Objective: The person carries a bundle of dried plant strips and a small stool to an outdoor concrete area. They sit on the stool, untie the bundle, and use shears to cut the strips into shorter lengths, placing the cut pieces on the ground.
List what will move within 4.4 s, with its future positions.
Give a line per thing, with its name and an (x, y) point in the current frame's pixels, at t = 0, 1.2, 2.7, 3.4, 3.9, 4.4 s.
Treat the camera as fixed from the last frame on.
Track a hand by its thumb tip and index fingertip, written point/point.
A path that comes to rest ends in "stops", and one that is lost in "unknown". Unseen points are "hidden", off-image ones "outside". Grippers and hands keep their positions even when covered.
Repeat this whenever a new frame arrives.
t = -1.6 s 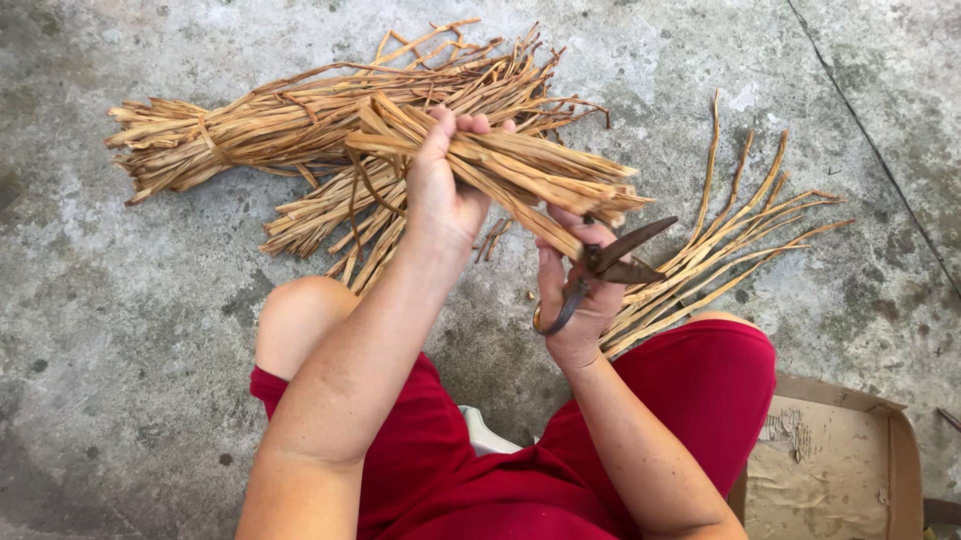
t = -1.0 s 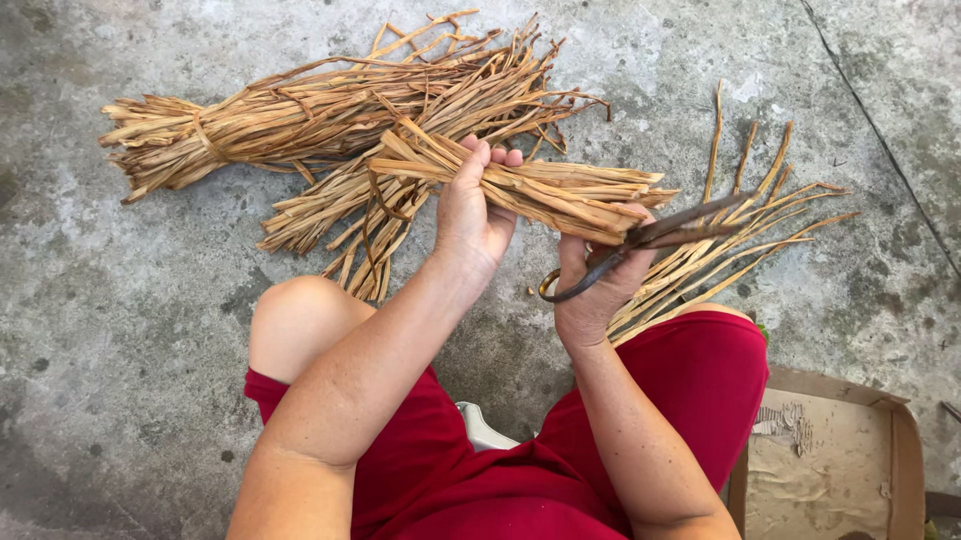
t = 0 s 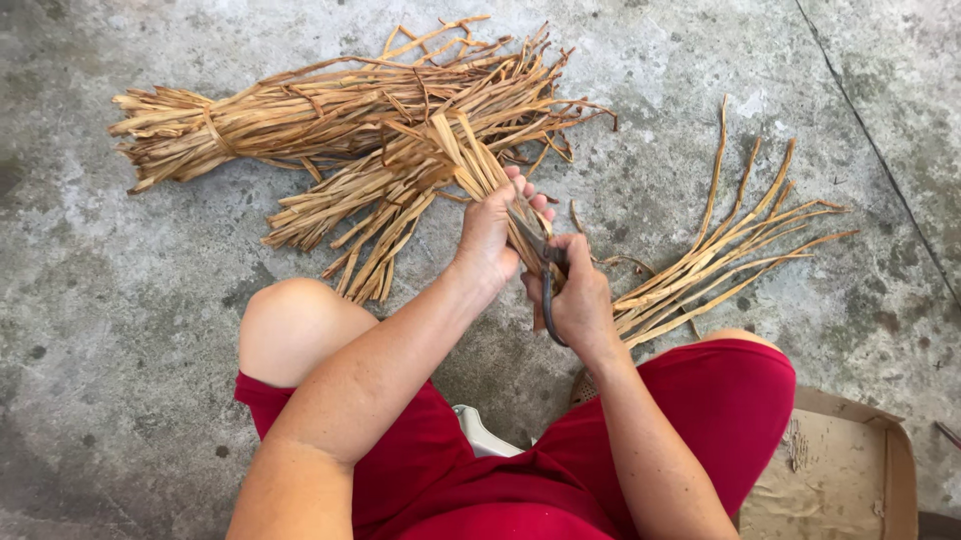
metal shears: (548, 258) (594, 287) (623, 237) (692, 225) (638, 227) (643, 228)
small bunch of dried plant strips: (503, 202) (428, 126) (505, 177) (473, 169) (456, 176) (444, 177)
left hand: (518, 179)/(515, 169) (456, 114)/(480, 123) (519, 181)/(529, 171) (477, 148)/(485, 194) (458, 144)/(476, 191) (456, 149)/(450, 205)
right hand: (524, 278)/(550, 253) (557, 319)/(572, 275) (593, 272)/(620, 235) (648, 241)/(660, 224) (607, 255)/(615, 229) (606, 251)/(617, 232)

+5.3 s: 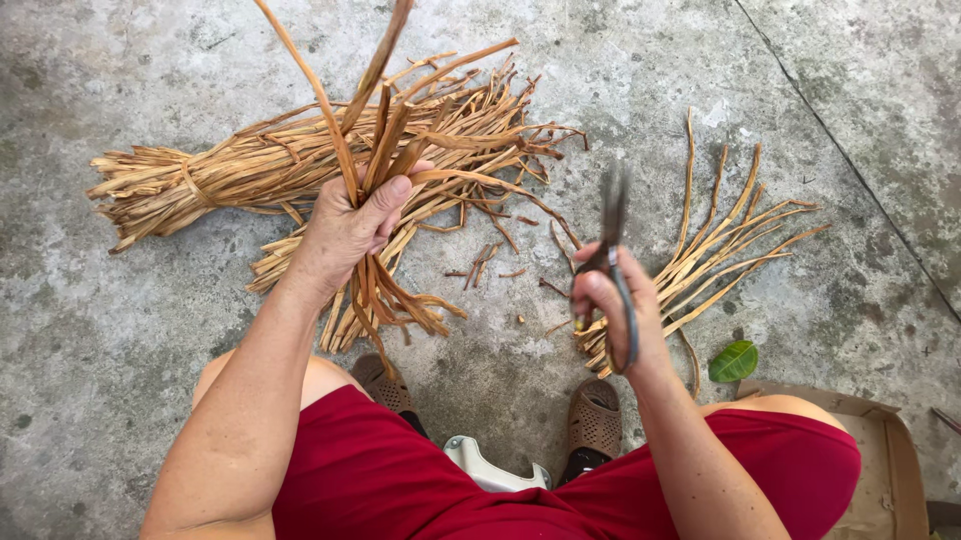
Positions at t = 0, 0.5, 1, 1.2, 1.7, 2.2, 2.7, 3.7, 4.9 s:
metal shears: (608, 258) (563, 253) (603, 260) (526, 299) (568, 245) (559, 262) (585, 253) (562, 236) (715, 230)
small bunch of dried plant strips: (372, 195) (396, 219) (335, 196) (315, 193) (369, 204) (417, 208) (455, 247) (536, 236) (544, 190)
left hand: (409, 185)/(426, 173) (434, 220)/(452, 208) (363, 166)/(386, 155) (337, 156)/(366, 148) (400, 186)/(420, 180) (443, 215)/(430, 197) (479, 247)/(469, 225) (521, 188)/(515, 141) (580, 177)/(575, 171)
right hand: (585, 273)/(579, 260) (572, 269)/(539, 267) (583, 277)/(570, 263) (511, 317)/(507, 296) (556, 257)/(543, 255) (525, 298)/(547, 248) (554, 278)/(574, 242) (517, 247)/(542, 225) (663, 235)/(688, 224)

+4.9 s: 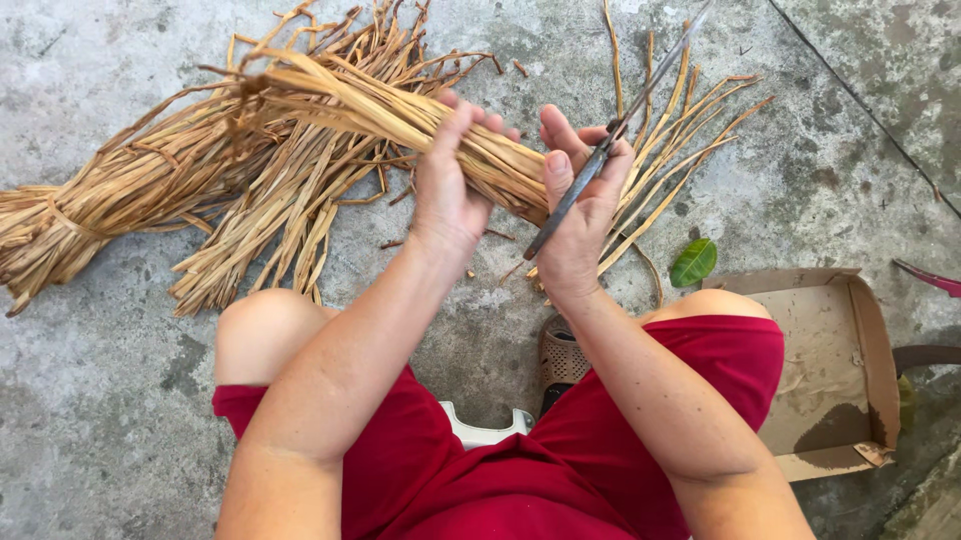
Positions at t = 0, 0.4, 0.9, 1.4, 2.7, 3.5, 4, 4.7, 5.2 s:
metal shears: (613, 135) (820, 102) outside outside (700, 64) (751, 53) (650, 94) (399, 135) (432, 141)
small bunch of dried plant strips: (428, 132) (420, 113) (670, 131) (647, 185) hidden hidden hidden hidden hidden
bunch of long dried plant strips: (312, 218) (312, 218) (312, 218) (312, 218) (343, 235) (307, 201) (166, 201) (292, 130) (311, 137)
left hand: (461, 107)/(458, 101) (459, 82)/(445, 69) (659, 173)/(651, 139) (603, 260)/(584, 234) (333, 272)/(313, 253) (332, 234)/(337, 208) (111, 179)/(147, 154) (246, 108)/(257, 93) (284, 105)/(296, 89)
right hand: (557, 155)/(585, 135) (763, 106)/(773, 97) outside outside/(917, 156) (704, 63)/(683, 74) (740, 50)/(715, 54) (607, 103)/(616, 93) (336, 195)/(375, 129) (372, 176)/(403, 134)

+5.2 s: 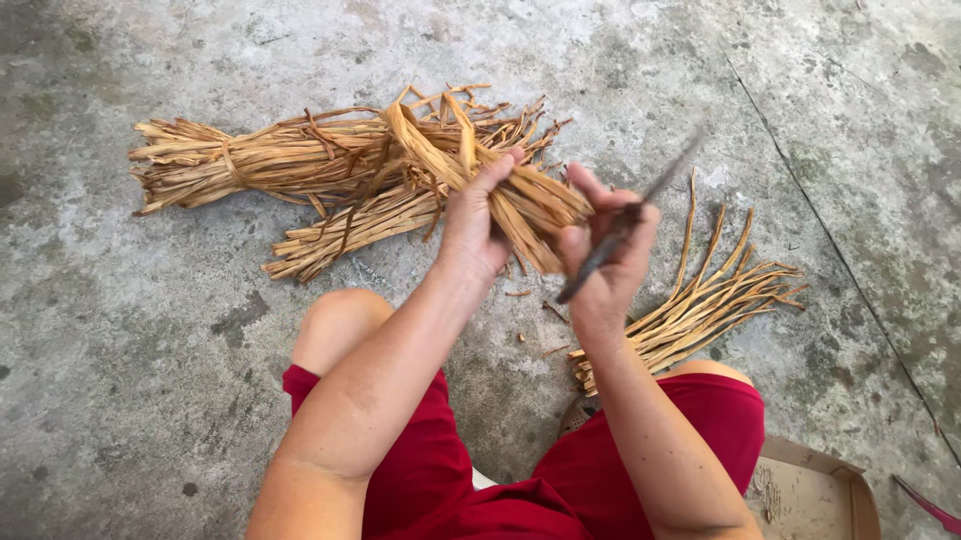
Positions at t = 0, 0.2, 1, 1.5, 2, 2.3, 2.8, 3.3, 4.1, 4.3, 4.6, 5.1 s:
metal shears: (631, 218) (685, 234) (634, 234) (649, 223) (563, 266) (566, 262) (514, 341) (483, 368) (607, 267) (608, 271) (602, 271) (600, 274)
bunch of long dried plant strips: (488, 183) (461, 162) (477, 170) (478, 179) (548, 273) (561, 242) (499, 227) (452, 178) (535, 201) (538, 198) (539, 197) (535, 208)
left hand: (502, 156)/(508, 149) (459, 136)/(468, 128) (470, 148)/(478, 147) (504, 177)/(503, 174) (576, 343)/(567, 302) (532, 246)/(557, 295) (494, 172)/(506, 149) (452, 137)/(482, 130) (515, 253)/(508, 228) (516, 253)/(507, 227) (513, 258)/(504, 235) (507, 262)/(494, 237)
right hand: (574, 224)/(610, 206) (610, 237)/(648, 210) (558, 248)/(608, 224) (588, 226)/(622, 217) (538, 280)/(553, 263) (551, 291)/(574, 275) (499, 365)/(513, 345) (484, 394)/(483, 361) (570, 296)/(607, 244) (569, 300)/(607, 254) (570, 300)/(604, 256) (567, 307)/(601, 260)

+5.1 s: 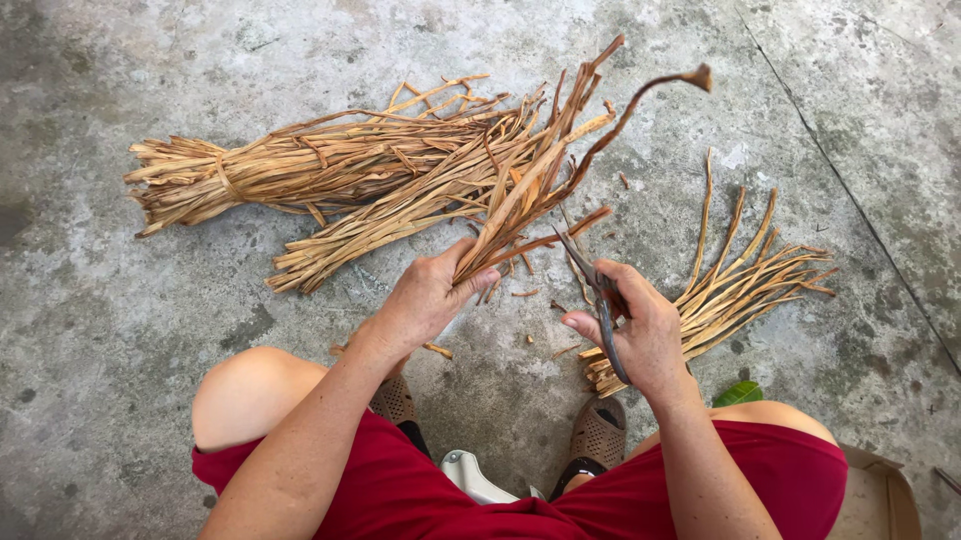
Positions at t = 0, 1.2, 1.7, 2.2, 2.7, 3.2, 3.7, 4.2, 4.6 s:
metal shears: (598, 282) (599, 284) (652, 273) (632, 268) (652, 266) (660, 264) (612, 291) (620, 281) (616, 275)
bunch of long dried plant strips: (490, 246) (487, 259) (429, 258) (432, 263) (452, 283) (449, 284) (431, 273) (434, 282) (447, 293)
left hand: (497, 274)/(485, 245) (496, 286)/(485, 255) (432, 270)/(467, 268) (428, 276)/(466, 284) (450, 310)/(438, 329) (447, 303)/(431, 329) (425, 286)/(411, 318) (432, 300)/(412, 331) (445, 315)/(432, 331)
right hand: (563, 320)/(599, 266) (574, 322)/(595, 282) (618, 295)/(622, 264) (601, 297)/(609, 266) (616, 285)/(628, 260) (625, 282)/(634, 262) (603, 327)/(590, 302) (596, 302)/(595, 290) (599, 297)/(593, 281)

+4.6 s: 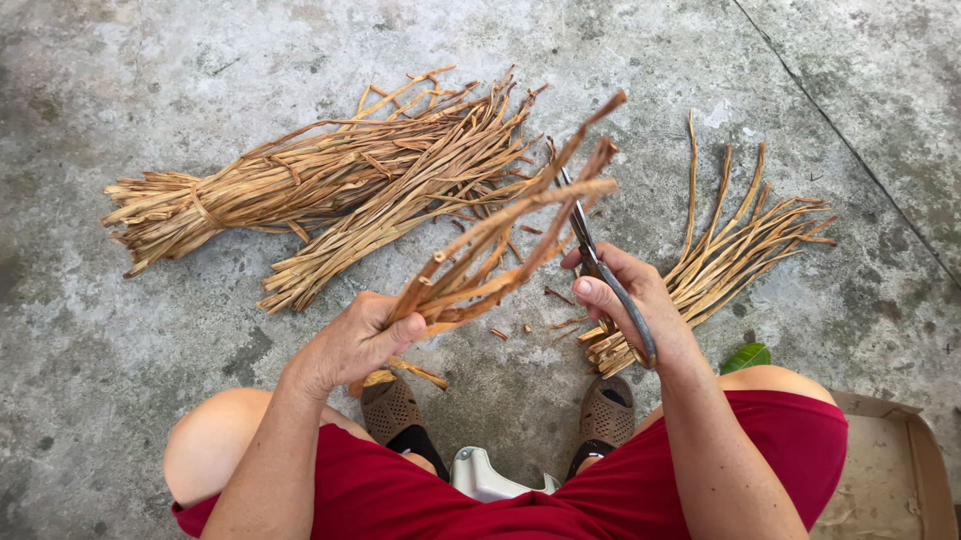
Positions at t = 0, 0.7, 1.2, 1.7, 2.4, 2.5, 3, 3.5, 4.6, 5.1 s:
metal shears: (590, 258) (610, 242) (515, 312) (525, 288) (526, 289) (498, 317) (582, 227) (868, 212) (935, 245) hidden
bunch of long dried plant strips: (423, 297) (335, 259) (282, 269) (382, 290) (371, 237) (386, 232) (553, 233) (718, 229) (709, 275) (677, 267)
left hand: (422, 321)/(414, 336) (295, 270)/(376, 267) (229, 272)/(337, 264) (353, 291)/(428, 305) (345, 220)/(416, 211) (357, 212)/(428, 202) (538, 270)/(516, 195) (635, 315)/(628, 281) (624, 345)/(607, 313) (353, 257)/(317, 232)
right hand: (574, 283)/(569, 267) (596, 254)/(581, 252) (520, 338)/(501, 332) (539, 315)/(506, 306) (494, 323)/(505, 276) (465, 347)/(479, 289) (531, 256)/(551, 235) (831, 151)/(833, 162) (945, 179)/(926, 170) unknown

